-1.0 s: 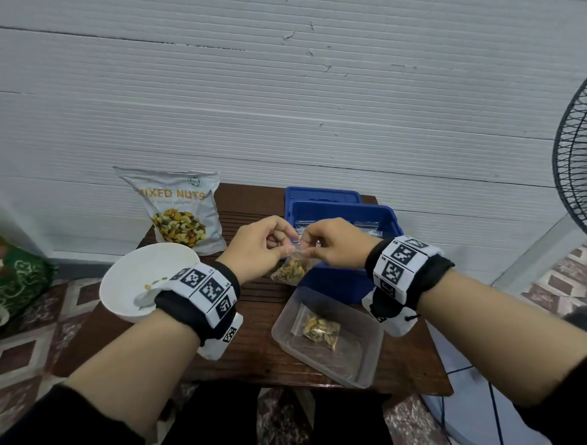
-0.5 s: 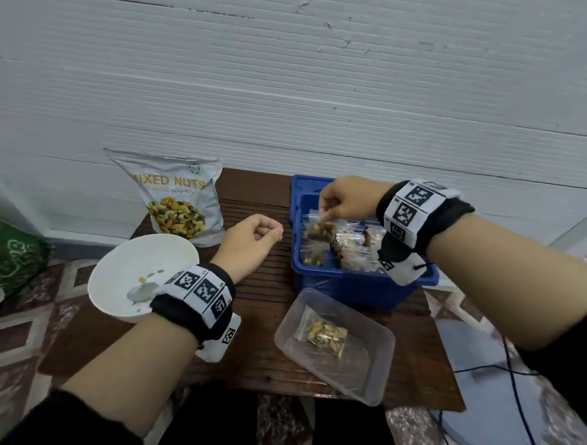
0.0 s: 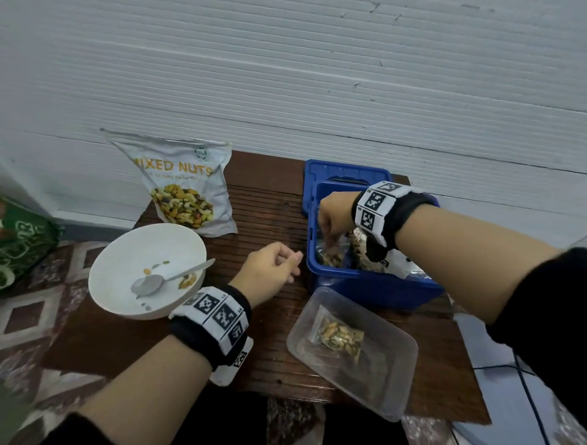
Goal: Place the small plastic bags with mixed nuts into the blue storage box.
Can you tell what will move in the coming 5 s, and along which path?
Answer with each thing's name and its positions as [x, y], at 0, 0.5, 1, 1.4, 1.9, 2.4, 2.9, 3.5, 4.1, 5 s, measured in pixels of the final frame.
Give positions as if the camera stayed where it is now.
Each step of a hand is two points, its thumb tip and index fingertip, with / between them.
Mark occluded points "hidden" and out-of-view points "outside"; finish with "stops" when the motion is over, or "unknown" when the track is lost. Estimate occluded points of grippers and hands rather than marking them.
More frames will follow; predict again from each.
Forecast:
small plastic bag of nuts: [338, 336] [338, 336] [344, 347] [330, 340] [339, 330] [340, 319] [340, 314] [342, 305] [349, 253] [334, 261]
left hand: [301, 254]/[298, 264] [313, 321]/[309, 309] [316, 336]/[306, 318] [313, 336]/[305, 317] [335, 324]/[321, 328] [335, 306]/[332, 304] [335, 298]/[337, 301] [340, 288]/[343, 282] [291, 230]/[292, 235] [298, 188]/[298, 196]
right hand: [324, 248]/[326, 245] [330, 240]/[330, 235] [338, 343]/[333, 335] [338, 359]/[337, 335] [332, 333]/[336, 317] [354, 303]/[355, 304] [351, 304]/[355, 303] [349, 296]/[351, 294] [350, 237]/[351, 233] [364, 183]/[366, 190]

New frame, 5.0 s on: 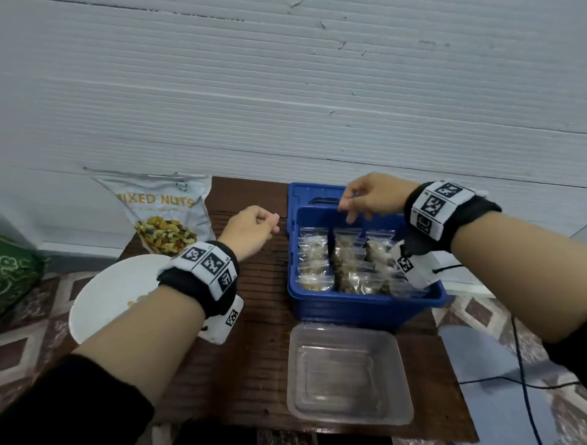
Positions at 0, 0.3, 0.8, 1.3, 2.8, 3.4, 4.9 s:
clear plastic container: [349, 373] [349, 373] [349, 373] [349, 373] [349, 373] [349, 373] [346, 313]
blue lid with black handle: [323, 197] [323, 197] [332, 199] [333, 195] [360, 253] [351, 226] [357, 230]
blue storage box: [360, 271] [360, 271] [360, 271] [360, 271] [353, 297] [345, 268] [353, 266]
left hand: [277, 214]/[277, 222] [286, 184]/[286, 188] [296, 181]/[290, 191] [292, 189]/[286, 181] [299, 249]/[285, 245] [296, 221]/[284, 221] [240, 364]/[242, 334]
right hand: [339, 207]/[342, 213] [383, 181]/[383, 183] [382, 202]/[381, 203] [379, 202]/[379, 192] [426, 263]/[423, 256] [412, 236]/[413, 233] [378, 341]/[385, 323]

